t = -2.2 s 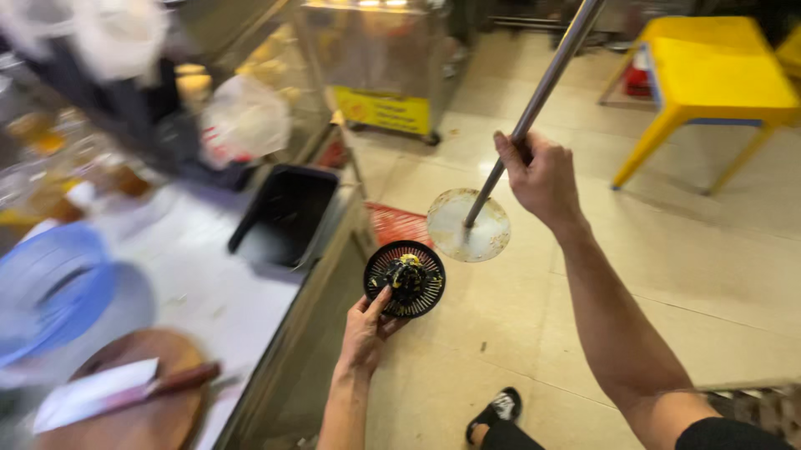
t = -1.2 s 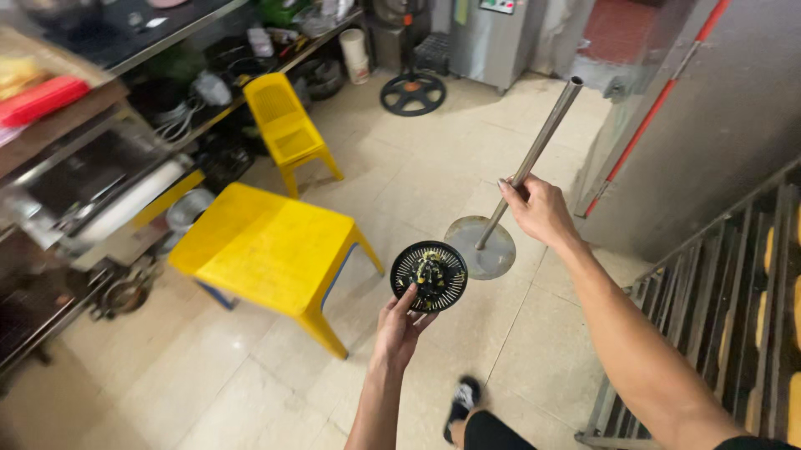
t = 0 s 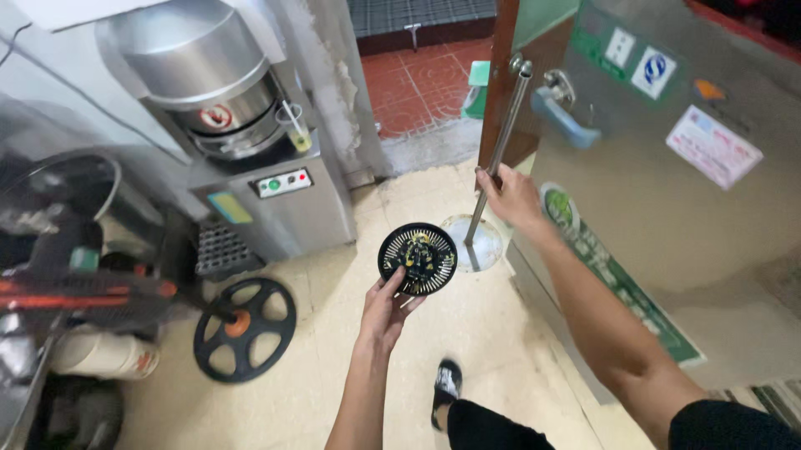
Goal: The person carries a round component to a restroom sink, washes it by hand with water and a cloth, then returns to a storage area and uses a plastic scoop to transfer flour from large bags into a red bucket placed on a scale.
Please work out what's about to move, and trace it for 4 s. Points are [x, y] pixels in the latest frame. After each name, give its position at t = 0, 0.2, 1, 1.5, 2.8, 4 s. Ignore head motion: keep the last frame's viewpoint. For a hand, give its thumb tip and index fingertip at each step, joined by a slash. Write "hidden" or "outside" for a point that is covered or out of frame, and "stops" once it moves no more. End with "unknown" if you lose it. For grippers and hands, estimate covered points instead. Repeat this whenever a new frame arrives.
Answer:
black slotted juicer strainer ring: [417, 259] [414, 174] [483, 28] [569, 5] outside outside
black juicer reamer cone: [419, 255] [416, 170] [485, 29] [571, 6] outside outside
metal rod with round disc base: [492, 169] [490, 120] [519, 4] [643, 14] [797, 17] outside
wooden door with glass panel: [526, 75] [526, 75] [529, 2] outside stops
left hand: [400, 270]/[407, 268] [399, 181]/[406, 182] [473, 27]/[475, 33] [556, 2]/[560, 11] outside outside
right hand: [480, 176]/[487, 184] [475, 97]/[487, 108] outside outside outside outside

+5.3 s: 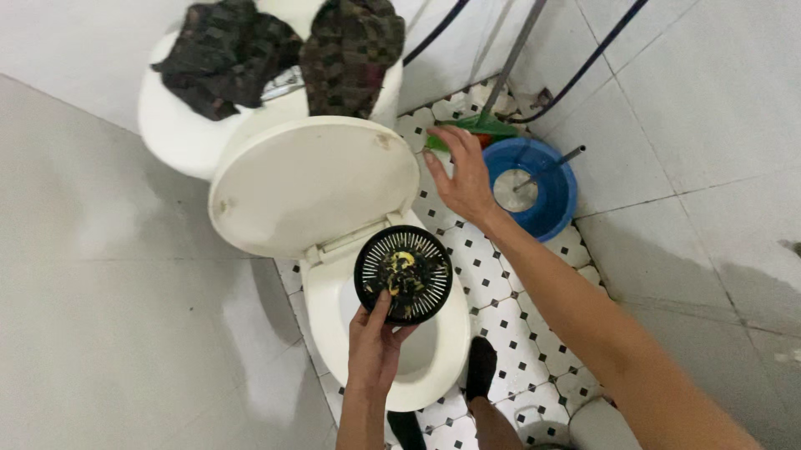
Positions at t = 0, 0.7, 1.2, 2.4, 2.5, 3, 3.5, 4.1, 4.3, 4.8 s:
black slotted juicer strainer ring: [403, 275] outside outside outside outside outside outside outside outside outside
black juicer reamer cone: [404, 274] [424, 325] [655, 328] hidden hidden outside outside outside stops
white toilet lid: [313, 185] [373, 332] [413, 303] stops
left hand: [383, 294]/[395, 289] [385, 332]/[400, 316] [599, 328]/[596, 320] outside outside outside outside outside outside outside
right hand: [429, 158]/[434, 130] [458, 379]/[444, 350] [528, 346]/[524, 333] outside outside outside outside outside outside outside

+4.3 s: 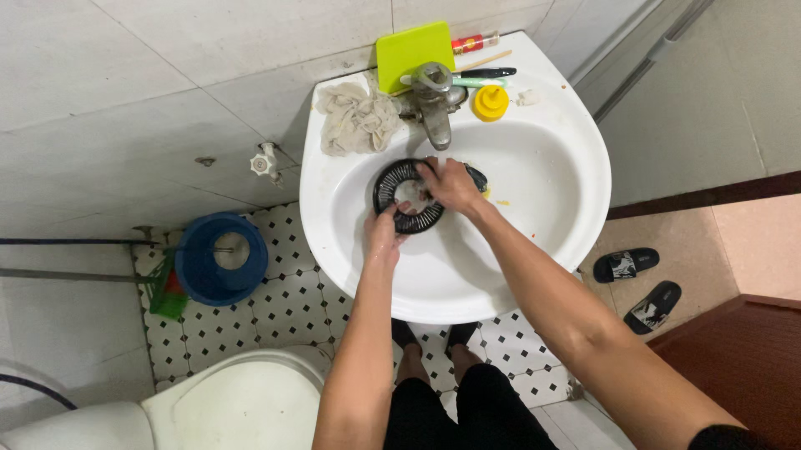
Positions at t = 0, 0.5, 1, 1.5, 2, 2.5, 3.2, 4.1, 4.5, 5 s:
black slotted juicer strainer ring: [409, 196] [425, 208] [409, 198] [413, 191] [417, 175] [504, 155] stops
black juicer reamer cone: [474, 180] [474, 180] [474, 180] [474, 180] [474, 180] [458, 173] [425, 203] [436, 195] [431, 184] [447, 195]
off-white cleaning cloth: [358, 117] [358, 117] [429, 187] [424, 208] [448, 208] [533, 190] [441, 200] [464, 180] [437, 187] [479, 167]
left hand: [393, 202]/[396, 196] [410, 193]/[415, 191] [388, 186]/[411, 184] [386, 192]/[389, 181] [377, 190]/[378, 182] [434, 163]/[435, 166] [414, 180]/[422, 191] [417, 189]/[436, 189] [410, 173]/[423, 180] [423, 179]/[433, 186]
right hand: [421, 171]/[423, 168] [398, 171]/[396, 153] [432, 215]/[429, 191] [427, 220]/[434, 203] [441, 208]/[451, 197] [527, 187]/[535, 183] [436, 191]/[432, 180] [451, 173]/[454, 172] [428, 179]/[438, 174] [479, 145]/[473, 147]

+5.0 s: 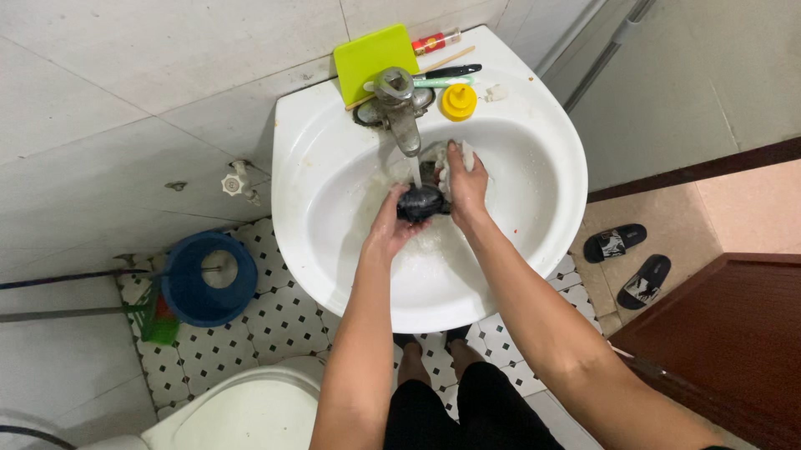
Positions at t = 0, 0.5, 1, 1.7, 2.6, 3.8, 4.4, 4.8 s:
black slotted juicer strainer ring: [443, 172] [443, 172] [443, 172] [443, 172] [438, 195] [373, 197] [314, 250] [279, 260]
black juicer reamer cone: [421, 204] [417, 197] [427, 190] [428, 205] [390, 187] [380, 202] [363, 222] [340, 232]
off-white cleaning cloth: [456, 165] [445, 195] [476, 182] [457, 184] [464, 188] [474, 123] [455, 57] [424, 100]
yellow squeeze bottle: [458, 101] [458, 101] [458, 101] [458, 101] [458, 101] [458, 101] [444, 58] [456, 91]
left hand: [400, 183]/[412, 189] [438, 199]/[416, 177] [425, 178]/[422, 171] [409, 186]/[418, 184] [370, 177]/[388, 174] [394, 188]/[361, 180] [382, 214]/[358, 216] [359, 217]/[333, 223]
right hand: [452, 145]/[447, 146] [437, 191]/[432, 192] [467, 170]/[479, 159] [430, 203]/[446, 171] [430, 196]/[459, 173] [456, 126]/[473, 124] [439, 73]/[459, 39] [412, 105]/[400, 83]

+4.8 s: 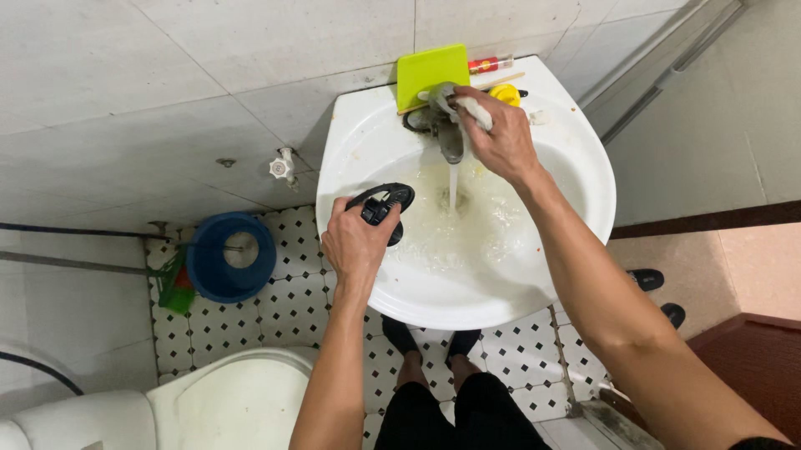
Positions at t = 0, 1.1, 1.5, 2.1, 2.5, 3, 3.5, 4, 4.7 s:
black slotted juicer strainer ring: [380, 201] [387, 229] [418, 229] [306, 210] [240, 195] [221, 195] [216, 196] [274, 199] [321, 208]
black juicer reamer cone: [380, 219] [382, 233] [407, 225] [320, 209] [282, 204] [269, 212] [261, 217] [297, 217] [334, 224]
off-white cleaning cloth: [474, 112] [403, 276] [565, 219] [430, 217] [344, 215] [328, 240] [315, 148] [404, 281] [445, 197]
left hand: [397, 210]/[372, 213] [400, 218]/[379, 215] [428, 211]/[404, 210] [326, 185]/[312, 190] [279, 175]/[286, 202] [262, 185]/[272, 198] [255, 192]/[266, 202] [293, 191]/[302, 200] [339, 201]/[340, 211]
right hand: [462, 115]/[455, 94] [415, 298]/[414, 296] [565, 244]/[557, 221] [320, 234]/[315, 201] [350, 224]/[339, 205] [345, 250]/[334, 236] [334, 161]/[314, 148] [411, 293]/[399, 278] [441, 214]/[447, 198]

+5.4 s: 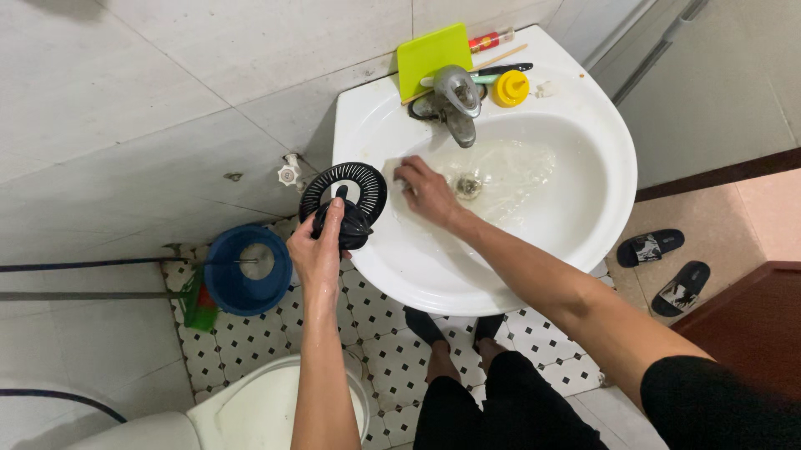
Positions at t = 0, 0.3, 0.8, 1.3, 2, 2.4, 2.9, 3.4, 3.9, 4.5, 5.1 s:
black slotted juicer strainer ring: [343, 196] [365, 195] [345, 185] [297, 208] [333, 195] [352, 204] [370, 192] [391, 193] [380, 196] [389, 193] [349, 191]
black juicer reamer cone: [343, 224] [364, 221] [345, 214] [299, 237] [334, 225] [352, 231] [369, 220] [388, 222] [377, 223] [385, 219] [354, 220]
off-white cleaning cloth: [399, 175] [495, 129] [494, 259] [377, 106] [507, 217] [465, 173] [545, 193] [411, 245] [481, 208] [499, 185] [450, 187]
left hand: [337, 199]/[345, 208] [360, 197]/[368, 207] [337, 191]/[350, 205] [287, 215]/[305, 223] [322, 201]/[338, 215] [344, 207]/[357, 220] [361, 195]/[373, 214] [382, 196]/[392, 213] [371, 198]/[382, 215] [381, 193]/[391, 210] [348, 195]/[353, 202]
right hand: [404, 187]/[394, 175] [497, 145]/[491, 133] [488, 263]/[498, 249] [386, 131]/[380, 105] [513, 226]/[501, 222] [445, 204]/[442, 179] [538, 199]/[546, 199] [415, 261]/[405, 254] [484, 181]/[481, 200] [506, 143]/[499, 174] [432, 203]/[458, 180]

